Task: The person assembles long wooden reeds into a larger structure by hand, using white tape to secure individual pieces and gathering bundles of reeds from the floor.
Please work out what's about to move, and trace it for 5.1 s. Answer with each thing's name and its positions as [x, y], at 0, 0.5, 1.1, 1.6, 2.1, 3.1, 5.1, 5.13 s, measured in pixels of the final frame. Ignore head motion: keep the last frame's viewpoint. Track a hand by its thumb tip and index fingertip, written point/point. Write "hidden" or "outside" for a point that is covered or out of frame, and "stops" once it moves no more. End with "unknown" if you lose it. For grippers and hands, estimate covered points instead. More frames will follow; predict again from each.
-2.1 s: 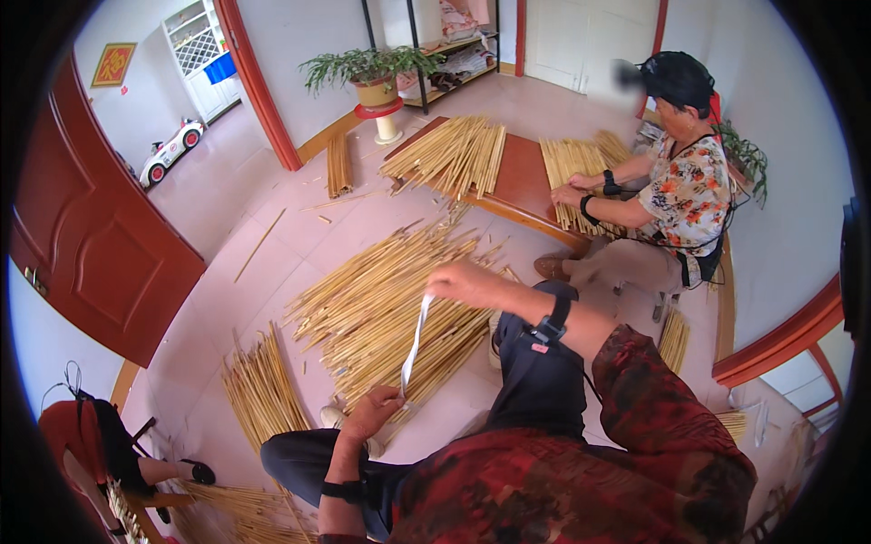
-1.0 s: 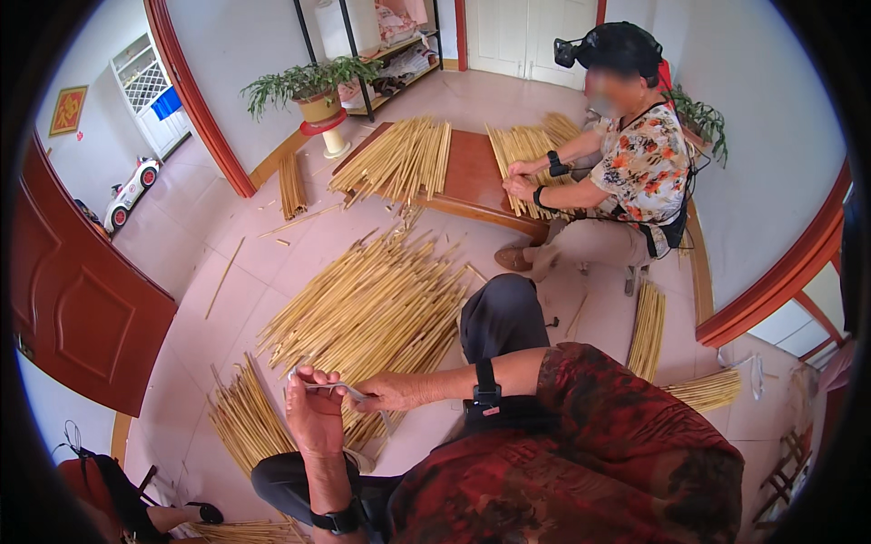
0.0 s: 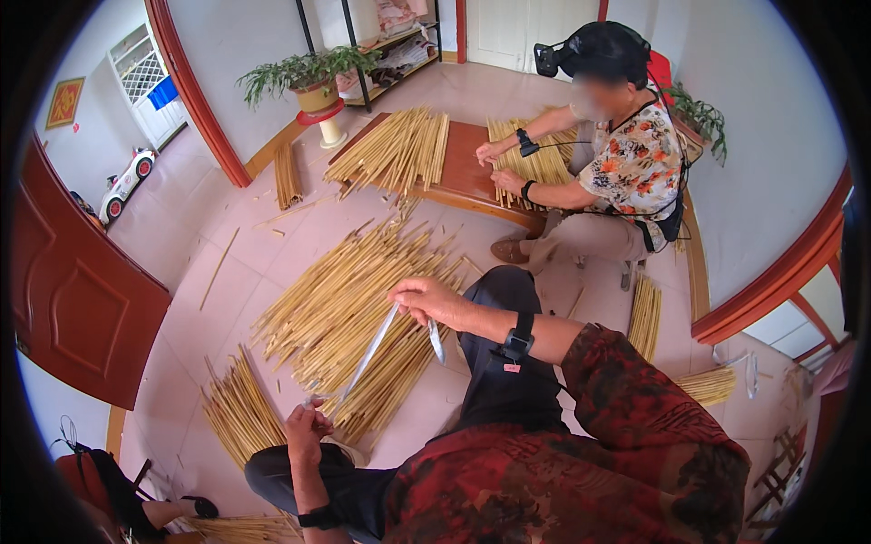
white tape strip: [382, 333] [381, 322] [365, 348] [399, 366] [409, 356] [375, 341] [378, 332] [384, 329]
left hand: [308, 405]/[318, 405] [326, 404]/[335, 404] [327, 409]/[333, 407] [304, 427]/[301, 420] [258, 447]/[255, 444] [258, 440]/[258, 442] [383, 415]/[383, 411] [385, 417]/[384, 411]
right hand: [399, 297]/[392, 301] [394, 277]/[386, 280] [378, 308]/[371, 309] [396, 348]/[390, 351] [403, 355]/[395, 354] [365, 325]/[357, 328] [343, 229]/[331, 226] [343, 233]/[331, 230]

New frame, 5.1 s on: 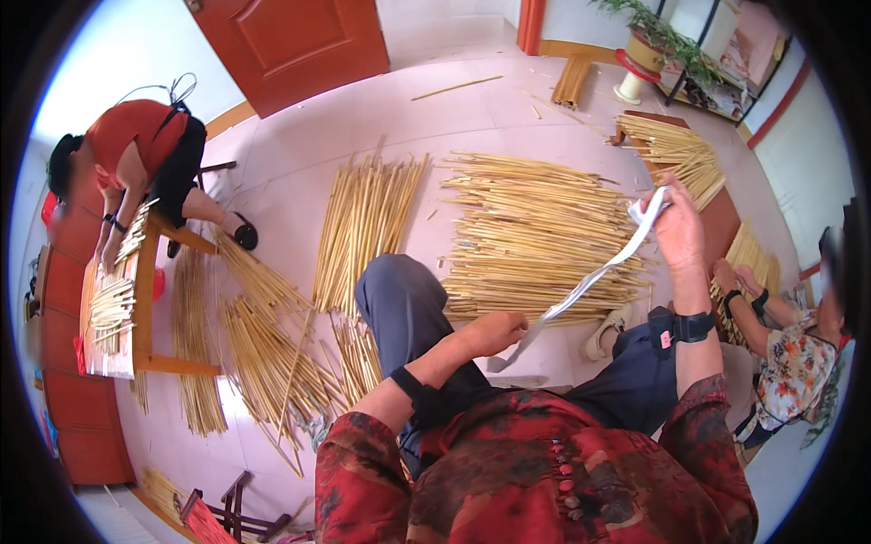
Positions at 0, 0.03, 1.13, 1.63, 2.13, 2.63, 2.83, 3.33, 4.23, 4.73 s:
white tape strip: [596, 275] [602, 278] [544, 357] [596, 291] [687, 365] [624, 401] [623, 398] hidden hidden hidden
left hand: [524, 333]/[522, 328] [523, 336]/[522, 329] [502, 207]/[502, 214] [505, 205]/[506, 209] [481, 201]/[482, 205] [476, 194]/[478, 201] [482, 202]/[487, 208] [481, 201]/[490, 208] [489, 188]/[495, 195] [499, 199]/[503, 207]
right hand: [675, 190]/[664, 175] [673, 192]/[662, 177] [575, 363]/[571, 364] [603, 275]/[595, 267] [742, 359]/[737, 353] [591, 414]/[591, 406] [581, 424]/[579, 418] [605, 406]/[604, 400] [574, 335]/[570, 334] [556, 329]/[555, 327]

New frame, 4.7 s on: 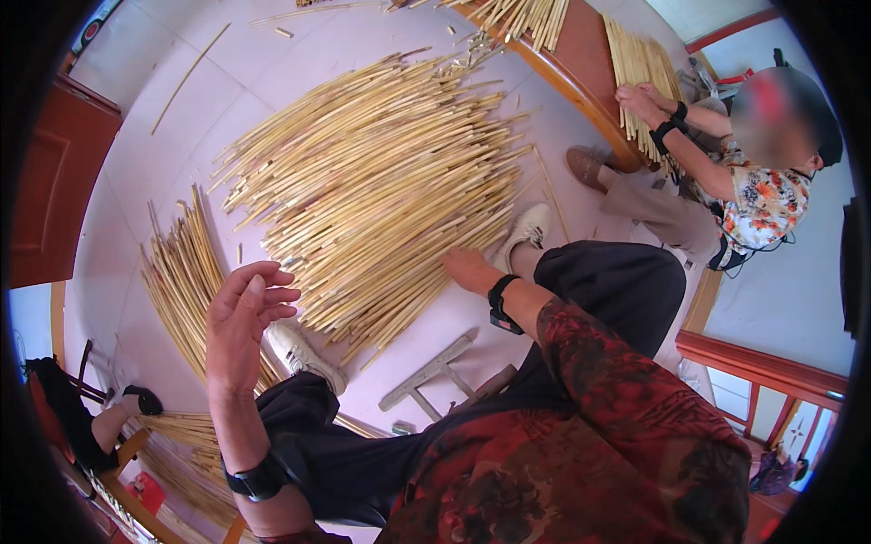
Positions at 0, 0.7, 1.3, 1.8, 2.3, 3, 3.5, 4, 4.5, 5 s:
single thin reed: hidden [408, 327] [408, 327] [408, 327] [429, 320] [427, 300] hidden hidden hidden hidden
left hand: [254, 277]/[273, 267] [270, 272]/[288, 262] [291, 279]/[304, 267] [295, 286]/[305, 274] [288, 292]/[299, 282] [310, 281]/[319, 270] [292, 275]/[301, 262] [305, 259]/[312, 250] [328, 252]/[335, 249] [277, 255]/[291, 246]
right hand: [453, 267]/[450, 265] [450, 276]/[441, 268] [447, 270]/[442, 265] [446, 266]/[441, 260] [452, 322]/[454, 321] [444, 289]/[439, 287] [432, 271]/[414, 263] [408, 300]/[383, 280] [382, 272]/[362, 254] [373, 227]/[355, 219]

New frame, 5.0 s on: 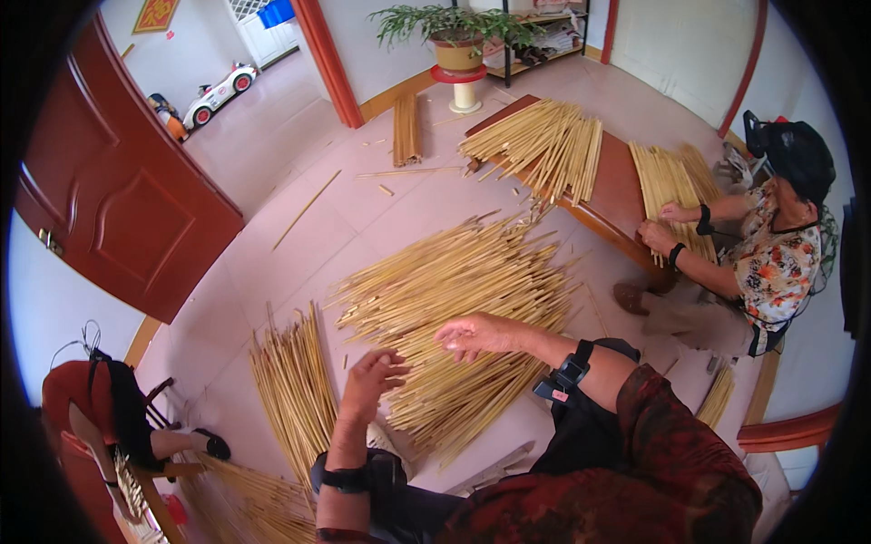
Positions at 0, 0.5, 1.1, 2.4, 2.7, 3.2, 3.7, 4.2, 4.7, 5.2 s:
left hand: [385, 356]/[394, 354] [364, 458]/[347, 438] [400, 471]/[372, 446] [365, 499]/[361, 497] [348, 472]/[340, 469] [334, 441]/[313, 442] [335, 426]/[309, 425] [334, 422]/[309, 420] [330, 424]/[318, 420] [326, 421]/[315, 419]
right hand: [449, 347]/[439, 342] [450, 352]/[441, 349] [447, 381]/[441, 376] [470, 373]/[464, 366] [483, 385]/[477, 379] [478, 390]/[475, 389] [482, 394]/[481, 391] [482, 394]/[481, 394] [486, 396]/[484, 393] [489, 393]/[485, 391]

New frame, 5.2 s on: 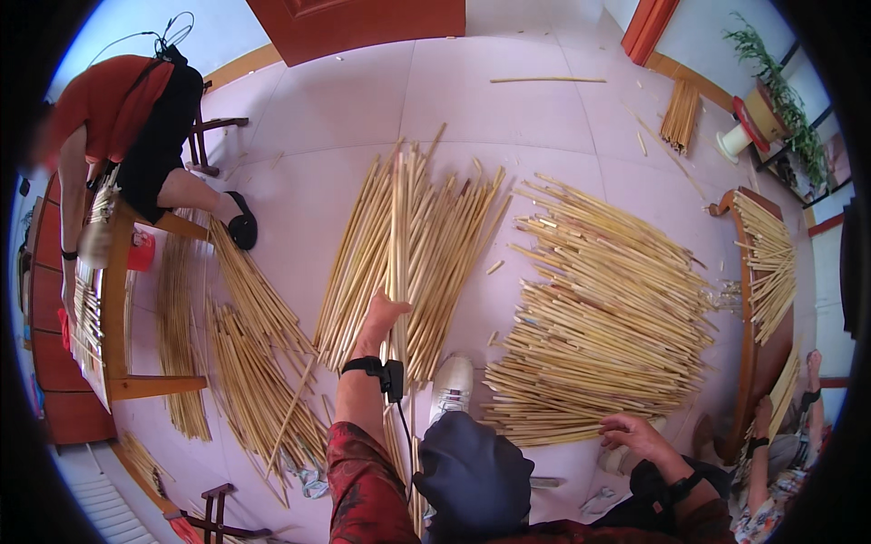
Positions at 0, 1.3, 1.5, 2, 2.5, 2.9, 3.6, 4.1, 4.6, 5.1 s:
bundle of long reeds: [399, 252] [553, 130] [426, 73] [117, 196] [39, 238] hidden hidden [63, 361] [77, 315] [92, 301]
left hand: [406, 305]/[391, 290] [595, 205]/[582, 199] [583, 301]/[555, 278] [272, 311]/[266, 302] [45, 250]/[71, 262] unknown
right hand: [609, 434]/[602, 424] [631, 422]/[625, 384] [648, 437]/[610, 355] outside/[428, 405] [123, 489]/[118, 320] [71, 418]/[77, 306] [63, 418]/[82, 358] [107, 417]/[108, 382] [102, 335]/[101, 313] [116, 316]/[113, 295]

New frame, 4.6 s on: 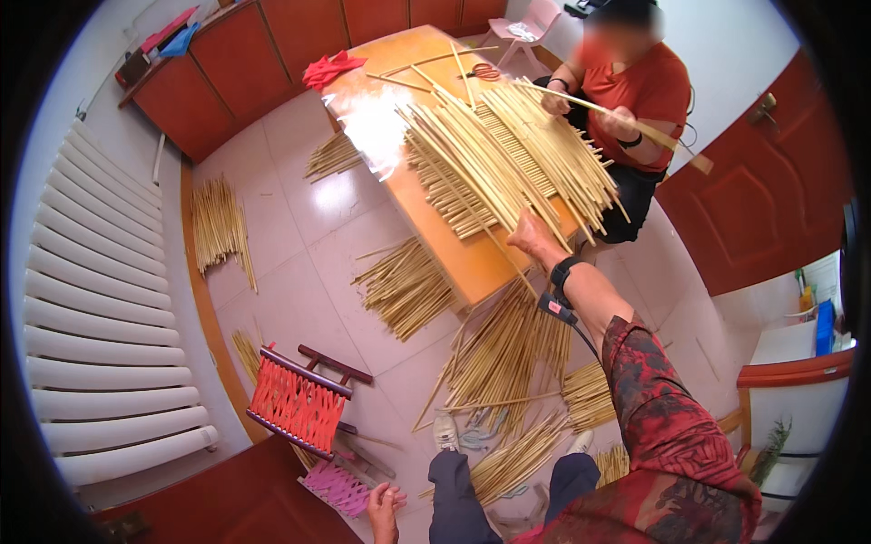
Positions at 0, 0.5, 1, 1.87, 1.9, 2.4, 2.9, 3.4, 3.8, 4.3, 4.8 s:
left hand: [391, 491]/[390, 485] [397, 497]/[395, 492] [398, 496]/[392, 488] [396, 495]/[391, 487] [396, 494]/[392, 486] [427, 485]/[422, 475] [495, 471]/[491, 459] [634, 425]/[629, 421] [644, 410]/[637, 407] [674, 389]/[668, 386] [667, 396]/[661, 393]
right hand: [513, 239]/[523, 222] [501, 219]/[514, 204] [492, 219]/[510, 207] [483, 219]/[472, 208] [483, 219]/[472, 208] [569, 480]/[566, 475] [594, 518]/[591, 513] [625, 521]/[621, 517] [657, 525]/[654, 521] [654, 531]/[649, 528] outside

